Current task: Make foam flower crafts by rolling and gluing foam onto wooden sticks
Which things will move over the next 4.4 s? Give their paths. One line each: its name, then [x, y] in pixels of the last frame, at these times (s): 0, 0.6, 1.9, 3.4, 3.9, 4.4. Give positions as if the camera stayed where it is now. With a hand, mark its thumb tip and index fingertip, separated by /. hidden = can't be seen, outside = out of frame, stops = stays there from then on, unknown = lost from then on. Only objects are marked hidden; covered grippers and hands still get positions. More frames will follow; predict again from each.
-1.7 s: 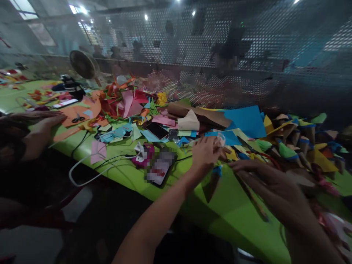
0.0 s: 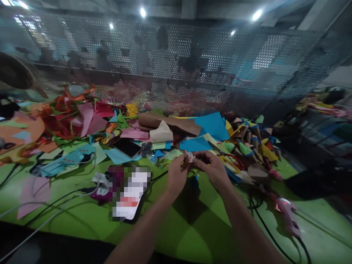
small pale pink paper piece: [190, 158] [199, 160] [198, 158] [193, 163] [192, 163] [196, 164]
right hand: [193, 158]/[194, 156] [200, 159]/[202, 158] [205, 158]/[205, 160] [195, 163]/[195, 164] [195, 164]/[196, 164] [198, 165]/[195, 166]

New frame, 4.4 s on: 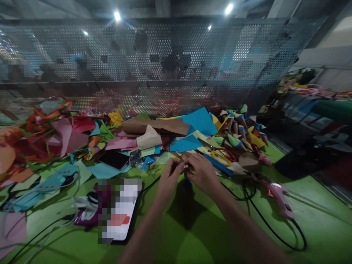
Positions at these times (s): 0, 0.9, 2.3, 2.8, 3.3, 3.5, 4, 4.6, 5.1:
small pale pink paper piece: [185, 166] [183, 164] [180, 159] [184, 161] [178, 163] [179, 162] [179, 163] [179, 163] [172, 161]
left hand: [183, 163]/[182, 167] [179, 161]/[178, 166] [171, 160]/[173, 162] [183, 163]/[181, 154] [181, 162]/[180, 156] [180, 161]/[179, 157] [184, 164]/[184, 162] [180, 163]/[181, 165] [171, 160]/[175, 164]
right hand: [187, 167]/[185, 168] [183, 164]/[185, 166] [187, 156]/[188, 158] [186, 163]/[182, 160] [182, 165]/[175, 160] [181, 163]/[178, 161] [182, 162]/[189, 162] [183, 162]/[188, 159] [191, 154]/[190, 156]

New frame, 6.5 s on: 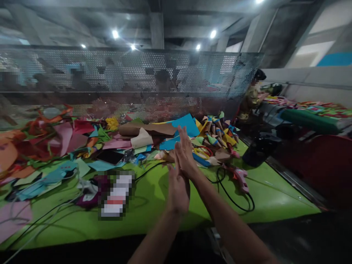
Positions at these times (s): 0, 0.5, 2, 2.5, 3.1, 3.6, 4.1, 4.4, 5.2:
left hand: [165, 158]/[177, 146] [163, 160]/[175, 148] [160, 166]/[165, 153] [159, 165]/[167, 153] [155, 163]/[162, 149] [158, 162]/[174, 150] [160, 162]/[175, 151] [159, 164]/[176, 153] [152, 165]/[165, 153]
right hand: [175, 147]/[177, 128] [169, 152]/[172, 133] [156, 166]/[156, 149] [157, 159]/[160, 143] [153, 164]/[155, 147] [163, 148]/[166, 135] [161, 154]/[164, 138] [162, 152]/[166, 138] [164, 173]/[165, 174]

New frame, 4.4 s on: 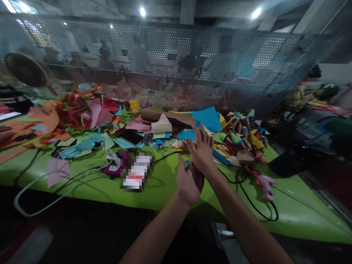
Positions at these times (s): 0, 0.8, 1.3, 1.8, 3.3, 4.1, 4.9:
small pale pink paper piece: hidden [183, 159] [200, 160] [198, 165] [191, 166] [190, 167] [189, 169]
brown paper cone with blue swirl top: [187, 164] [187, 164] [187, 164] [191, 169] [196, 166] [194, 167] [193, 168]
left hand: [182, 152]/[200, 145] [174, 152]/[188, 143] [189, 173]/[180, 162] [187, 172]/[184, 171] [187, 162]/[190, 164] stops
right hand: [186, 141]/[191, 127] [186, 162]/[186, 162] [204, 161]/[205, 163] [202, 166]/[202, 168] [196, 168]/[196, 170] [194, 170]/[198, 170] [194, 170]/[200, 170]

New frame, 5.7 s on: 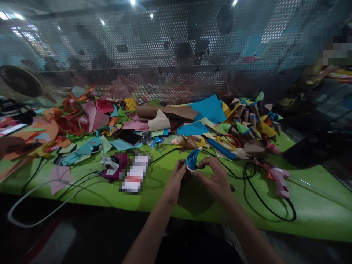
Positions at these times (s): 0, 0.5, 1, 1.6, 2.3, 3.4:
left hand: [187, 165]/[189, 164] [190, 166]/[186, 164] [190, 166]/[188, 163] [188, 164]/[188, 164] [186, 163]/[190, 165] [185, 160]/[194, 172]

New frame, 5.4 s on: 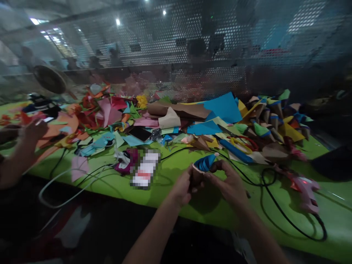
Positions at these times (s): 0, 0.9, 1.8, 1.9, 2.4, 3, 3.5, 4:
small pale pink paper piece: [199, 171] [203, 167] [203, 166] [203, 166] [203, 166] [203, 167] stops
brown paper cone with blue swirl top: [200, 172] [204, 169] [204, 169] [205, 169] [204, 168] [204, 169] stops
left hand: [197, 163]/[202, 171] [202, 169]/[206, 174] [201, 170]/[205, 170] [203, 171]/[205, 169] [202, 168]/[205, 174] [200, 167]/[205, 174] [201, 169]/[207, 169] [204, 170]/[206, 169]
right hand: [206, 172]/[212, 171] [209, 169]/[215, 172] [209, 170]/[215, 172] [209, 169]/[215, 172] [208, 170]/[215, 173] [211, 168]/[215, 172] stops

